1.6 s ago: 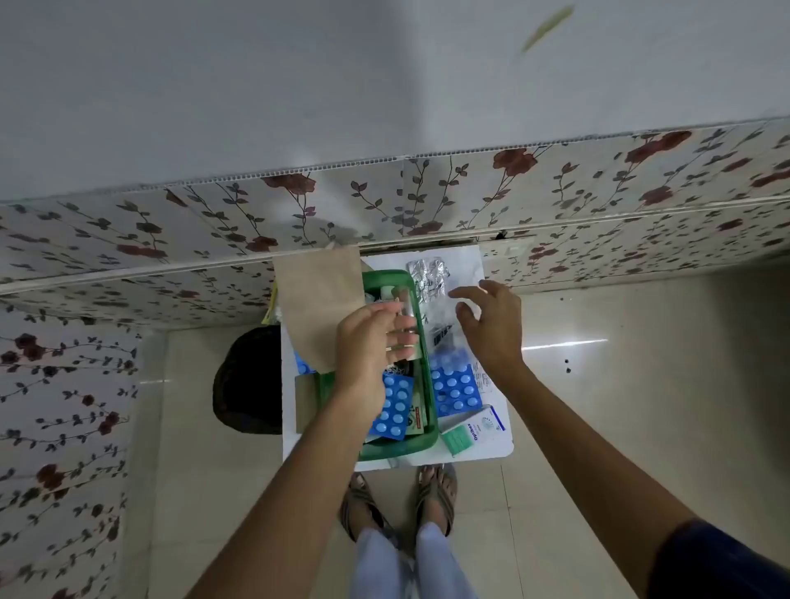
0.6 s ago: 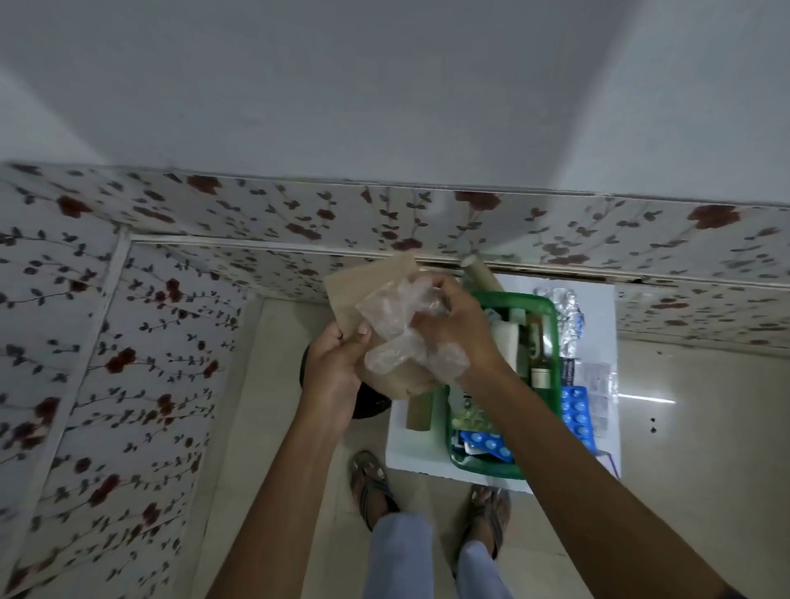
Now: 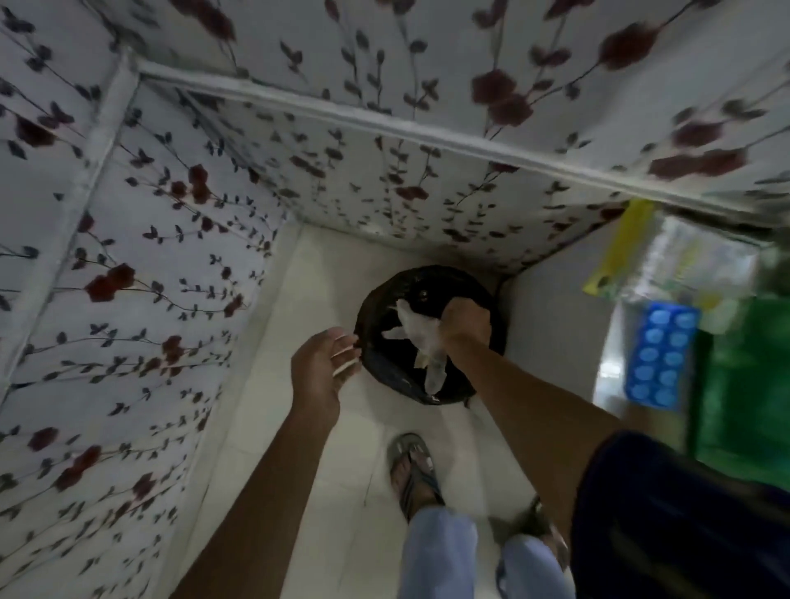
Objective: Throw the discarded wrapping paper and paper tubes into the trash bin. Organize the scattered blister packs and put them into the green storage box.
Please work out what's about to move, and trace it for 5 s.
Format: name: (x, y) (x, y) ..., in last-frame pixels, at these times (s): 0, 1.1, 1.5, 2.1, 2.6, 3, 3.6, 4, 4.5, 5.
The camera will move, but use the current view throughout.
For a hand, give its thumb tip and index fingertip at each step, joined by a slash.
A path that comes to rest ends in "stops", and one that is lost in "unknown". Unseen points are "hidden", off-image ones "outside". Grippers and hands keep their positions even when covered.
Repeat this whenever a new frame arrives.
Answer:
narrow blue blister pack: (660, 354) (660, 354) (660, 354) (706, 348) hidden hidden hidden hidden hidden hidden
tan tube-shaped roll: (658, 427) (658, 427) (658, 427) (699, 427) outside outside outside outside (772, 509) (772, 509)
left hand: (340, 334)/(348, 332) (592, 467)/(612, 454) outside (759, 451)/(692, 437) outside outside outside outside (741, 440)/(733, 417) (386, 356)/(396, 344)
right hand: (457, 312)/(451, 322) outside outside outside outside outside outside outside outside (575, 294)/(560, 284)

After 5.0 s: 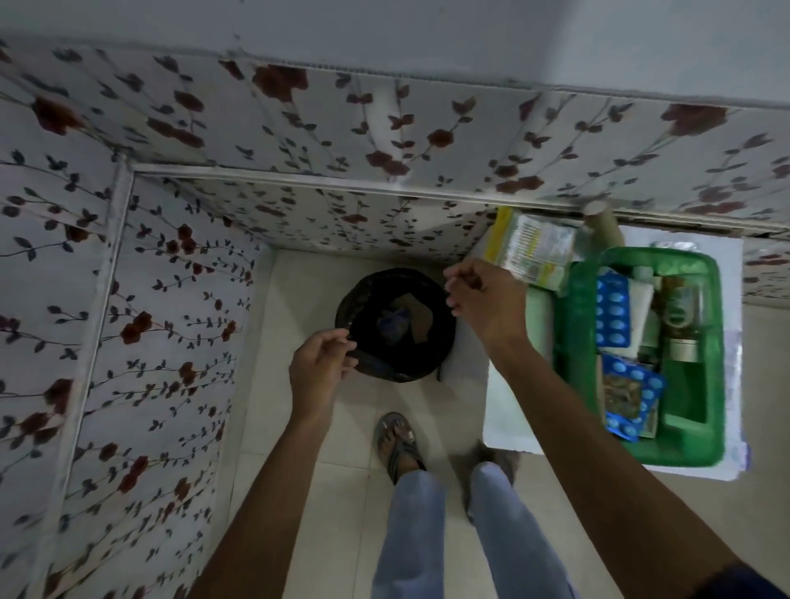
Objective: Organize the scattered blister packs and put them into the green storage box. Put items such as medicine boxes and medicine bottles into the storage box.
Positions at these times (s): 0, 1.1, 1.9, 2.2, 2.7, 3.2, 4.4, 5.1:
narrow blue blister pack: hidden hidden (501, 339) (641, 381) (648, 405) (648, 405) (648, 405) hidden
navy and white medicine box: (776, 370) (776, 370) (776, 370) (776, 370) (776, 370) (757, 369) (653, 308) (659, 310)
green and white medicine box: (737, 456) (737, 456) (737, 456) (737, 456) (737, 456) (737, 456) hidden (705, 448)
yellow cotton swab packet: (531, 249) (531, 249) (531, 249) (531, 249) (531, 249) (531, 249) (589, 263) outside
left hand: (345, 342)/(351, 333) (349, 317)/(353, 309) (496, 321)/(501, 314) (637, 364)/(630, 346) (729, 339)/(746, 328) (726, 267)/(728, 252) (514, 276)/(511, 282) (663, 394)/(656, 336)
right hand: (456, 280)/(444, 275) (406, 305)/(405, 312) (559, 372)/(563, 338) (685, 403)/(676, 399) (778, 360)/(770, 333) (748, 337)/(739, 339) (665, 318)/(642, 283) (741, 465)/(727, 411)

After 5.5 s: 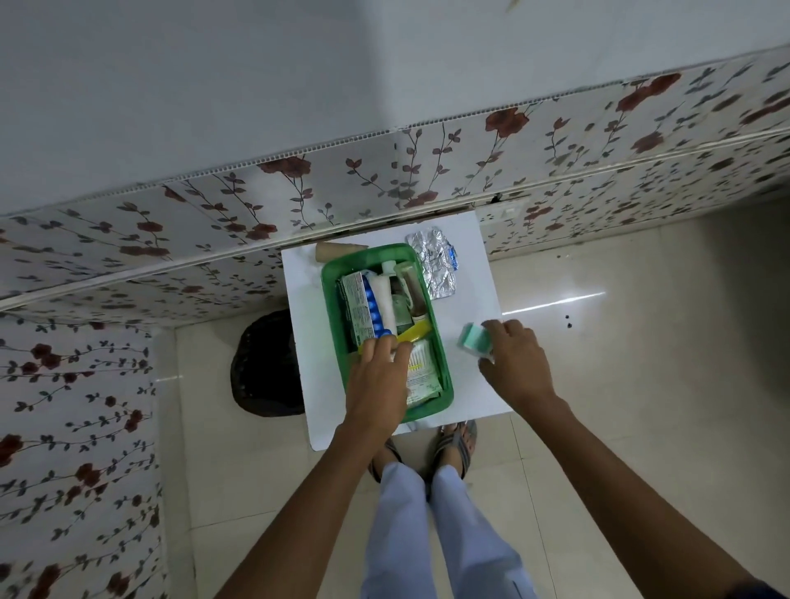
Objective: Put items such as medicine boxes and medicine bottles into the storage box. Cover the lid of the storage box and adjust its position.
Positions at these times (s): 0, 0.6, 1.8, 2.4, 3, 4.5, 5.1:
tan tube-shaped roll: (341, 252) (342, 249) (282, 276) (331, 315) (343, 298) (303, 310) (326, 305)
navy and white medicine box: (357, 309) (357, 309) (357, 309) (357, 309) (357, 309) (318, 304) hidden
green and white medicine box: (479, 340) (387, 283) (387, 283) (387, 283) (387, 283) (343, 279) hidden
yellow cotton swab packet: (417, 367) (368, 359) (368, 359) (368, 359) (368, 359) (327, 357) hidden
silver foil blister packs: (434, 262) (428, 254) (372, 367) (387, 388) (387, 388) (362, 385) (364, 387)
green storage box: (388, 335) (388, 335) (388, 335) (388, 335) (388, 335) (345, 337) (366, 328)
green lid with yellow label: hidden hidden hidden hidden hidden (426, 275) (398, 316)
left hand: (401, 388)/(407, 348) (316, 258)/(327, 244) (289, 287)/(281, 294) (333, 329)/(321, 321) (352, 325)/(347, 316) (307, 381)/(315, 346) (327, 334)/(316, 318)
right hand: (485, 359)/(486, 326) (439, 247)/(463, 231) (396, 347)/(365, 337) (425, 348)/(405, 324) (406, 345)/(386, 323) (453, 300)/(458, 274) (390, 329)/(392, 295)

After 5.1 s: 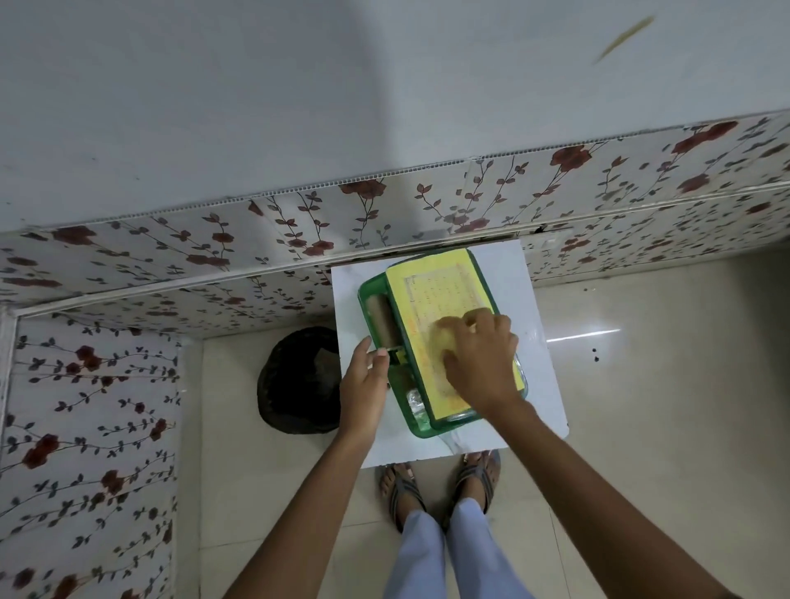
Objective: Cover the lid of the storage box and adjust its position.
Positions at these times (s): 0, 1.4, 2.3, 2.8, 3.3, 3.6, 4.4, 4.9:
green lid with yellow label: (453, 336) (430, 346) (433, 345) (423, 343) (423, 343) (423, 340) (428, 348) (433, 347)
left hand: (383, 350)/(369, 334) (373, 311)/(381, 312) (348, 280)/(362, 293) (375, 359)/(390, 373) (375, 357)/(392, 366) (375, 384)/(394, 394) (357, 347)/(371, 356) (345, 274)/(351, 290)
right hand: (446, 348)/(448, 315) (440, 273)/(454, 261) (446, 253)/(446, 272) (496, 327)/(481, 361) (496, 337)/(486, 351) (497, 334)/(483, 354) (481, 308)/(472, 328) (440, 245)/(433, 272)

